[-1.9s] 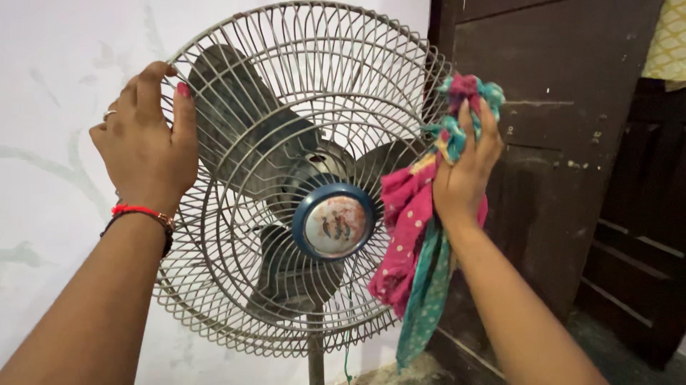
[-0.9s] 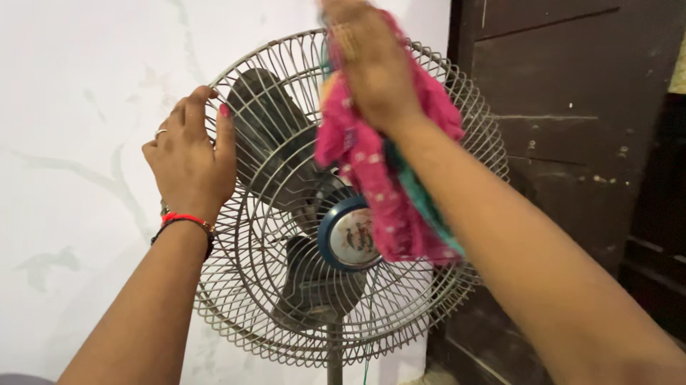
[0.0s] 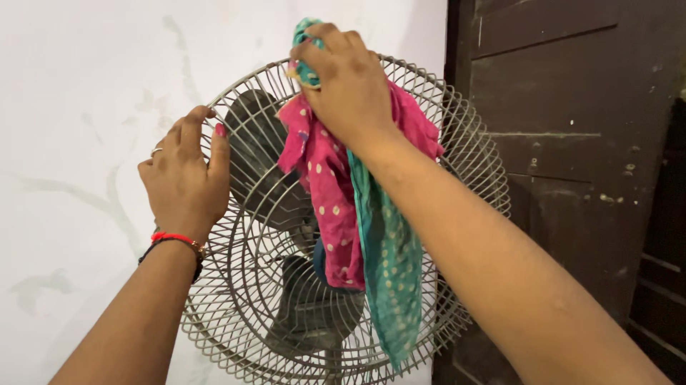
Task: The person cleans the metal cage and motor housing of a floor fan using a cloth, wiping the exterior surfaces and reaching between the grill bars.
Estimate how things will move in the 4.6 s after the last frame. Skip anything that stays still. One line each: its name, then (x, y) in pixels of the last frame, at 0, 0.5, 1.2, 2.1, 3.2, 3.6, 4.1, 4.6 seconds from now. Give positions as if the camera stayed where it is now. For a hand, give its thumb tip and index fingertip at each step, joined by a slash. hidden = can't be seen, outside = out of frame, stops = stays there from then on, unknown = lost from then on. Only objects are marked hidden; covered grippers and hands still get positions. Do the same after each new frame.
pink and teal patterned cloth: (354, 192) (360, 189) (517, 224) (516, 232) (459, 286) (430, 293) (449, 295) (479, 337)
metal pedestal fan: (341, 219) (344, 223) (346, 222) (339, 228) (343, 217) (338, 217) (337, 220) (326, 228)
left hand: (220, 134)/(206, 113) (222, 132)/(209, 112) (226, 143)/(212, 122) (267, 224)/(227, 195) (255, 211)/(240, 194) (275, 210)/(257, 204) (324, 257)/(317, 227) (369, 290)/(308, 234)
right hand: (296, 76)/(298, 58) (360, 48)/(368, 26) (523, 104)/(511, 101) (542, 147)/(530, 138) (490, 163)/(481, 145) (469, 189)/(462, 176) (481, 211)/(491, 169) (462, 240)/(455, 224)

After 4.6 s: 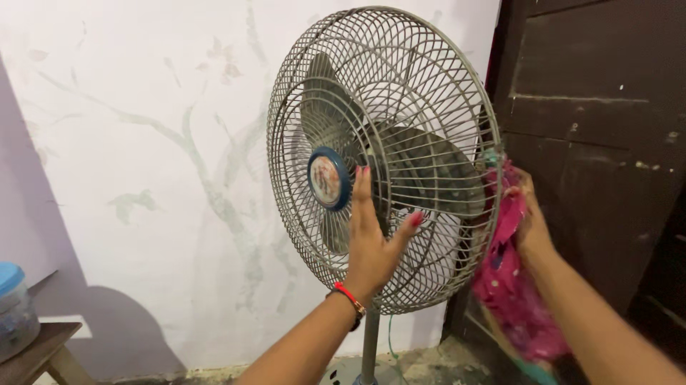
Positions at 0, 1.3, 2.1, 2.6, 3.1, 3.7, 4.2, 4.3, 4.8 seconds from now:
pink and teal patterned cloth: (509, 273) (482, 271) (457, 271) (458, 270) (470, 270) (414, 321) (390, 320) (390, 319) (389, 335)
left hand: (419, 218)/(363, 168) (396, 221)/(332, 161) (331, 215)/(297, 162) (346, 233)/(299, 176) (417, 284)/(348, 220) (410, 298)/(328, 220) (399, 292)/(322, 219) (397, 291)/(321, 217) (372, 289)/(309, 209)
right hand: (504, 185)/(498, 170) (475, 237)/(469, 231) (458, 236)/(457, 235) (458, 229)/(456, 229) (473, 222)/(470, 225) (390, 249)/(386, 256) (382, 244)/(380, 253) (373, 246)/(371, 255) (357, 256)/(357, 267)

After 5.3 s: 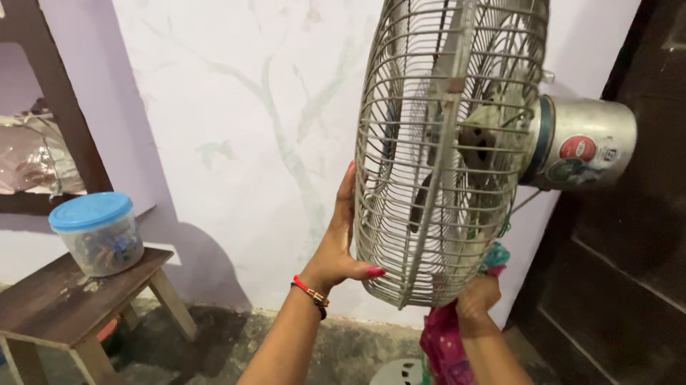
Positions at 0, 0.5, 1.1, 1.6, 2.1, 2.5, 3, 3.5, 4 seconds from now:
pink and teal patterned cloth: (447, 332) (453, 325) (457, 322) (447, 327) (457, 330) (561, 338) (655, 190) (592, 223) (585, 226)
metal pedestal fan: (456, 134) (435, 132) (437, 127) (446, 137) (459, 129) (457, 141) (453, 126) (455, 141) (451, 138)
left hand: (383, 273)/(354, 164) (340, 251)/(335, 186) (435, 272)/(338, 215) (376, 234)/(304, 172) (357, 204)/(310, 148) (327, 87)/(302, 46) (411, 47)/outside (408, 64)/(344, 26) (401, 59)/(342, 19)
right hand: (457, 264)/(464, 278) (462, 279)/(476, 292) (455, 285)/(454, 274) (450, 283)/(472, 267) (459, 286)/(470, 287) (573, 271)/(588, 263) outside (551, 110)/(564, 88) (561, 127)/(581, 103)

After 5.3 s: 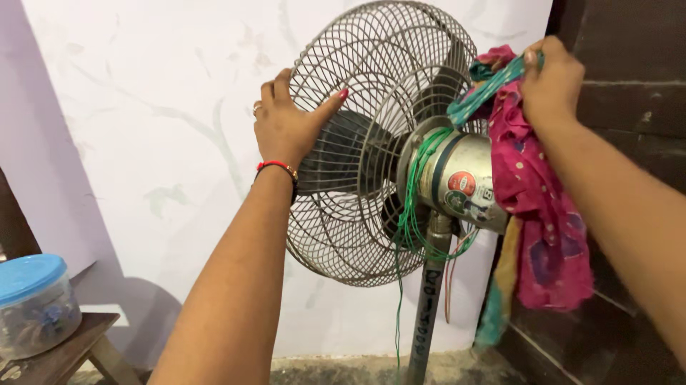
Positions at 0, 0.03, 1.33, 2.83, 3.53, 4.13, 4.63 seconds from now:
pink and teal patterned cloth: (531, 187) (531, 188) (542, 234) (374, 192) (362, 249) (385, 194) (375, 164)
metal pedestal fan: (397, 152) (395, 153) (395, 153) (389, 145) (388, 148) (386, 146) (377, 125)
left hand: (343, 98)/(286, 72) (343, 97)/(285, 72) (341, 97)/(285, 70) (330, 93)/(277, 81) (331, 95)/(280, 82) (329, 88)/(280, 79) (301, 34)/(269, 51)
right hand: (530, 56)/(534, 58) (529, 54)/(532, 56) (583, 161)/(584, 171) (361, 112)/(360, 74) (376, 231)/(369, 207) (385, 108)/(374, 75) (395, 116)/(406, 89)

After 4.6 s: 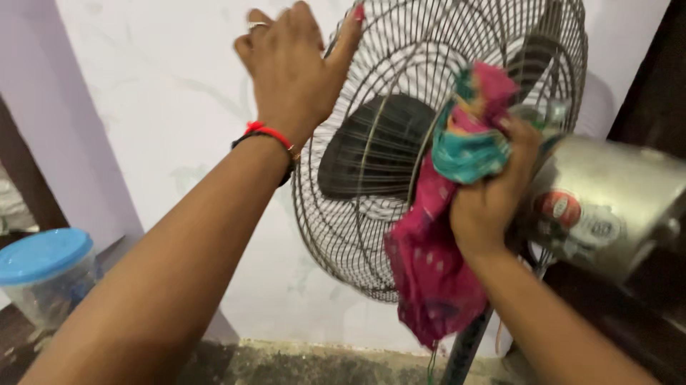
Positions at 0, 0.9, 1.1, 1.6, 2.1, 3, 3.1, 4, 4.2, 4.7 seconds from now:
pink and teal patterned cloth: (442, 214) (508, 82) (496, 79) (488, 127) (476, 167) (516, 105) (504, 119) (508, 121) (505, 135) (493, 181)
metal pedestal fan: (445, 150) (461, 54) (461, 50) (452, 85) (460, 96) (482, 85) (482, 87) (466, 118) (465, 112) (468, 106)
left hand: (358, 26)/(311, 46) outside outside (426, 50)/(407, 38) (429, 53)/(410, 40) (433, 46)/(417, 40) (432, 47)/(416, 44) (453, 45)/(421, 64) (454, 40)/(421, 61) (457, 36)/(423, 60)
right hand: (475, 152)/(501, 122) (520, 4)/outside (510, 23)/outside (495, 85)/(509, 39) (495, 140)/(511, 93) (520, 56)/(533, 22) (491, 79)/(484, 43) (517, 78)/(529, 39) (510, 87)/(524, 60) (496, 156)/(515, 126)

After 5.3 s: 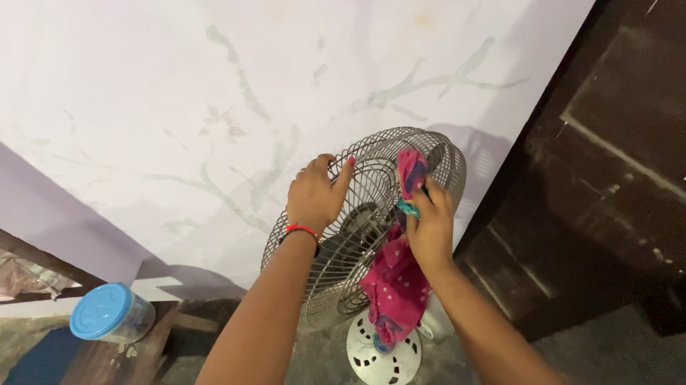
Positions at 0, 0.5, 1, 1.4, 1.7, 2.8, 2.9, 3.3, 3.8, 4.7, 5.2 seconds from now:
pink and teal patterned cloth: (397, 262) (397, 271) (404, 250) (399, 265) (398, 272) (404, 274) (416, 261) (414, 251) (408, 269) (415, 270) (435, 236)
right hand: (413, 209)/(414, 188) (417, 239)/(418, 221) (419, 183)/(418, 162) (422, 218)/(425, 194) (430, 228)/(430, 212) (436, 221)/(430, 200) (457, 197)/(451, 186) (434, 183)/(436, 146) (436, 220)/(430, 196) (439, 223)/(442, 194) (471, 155)/(477, 139)

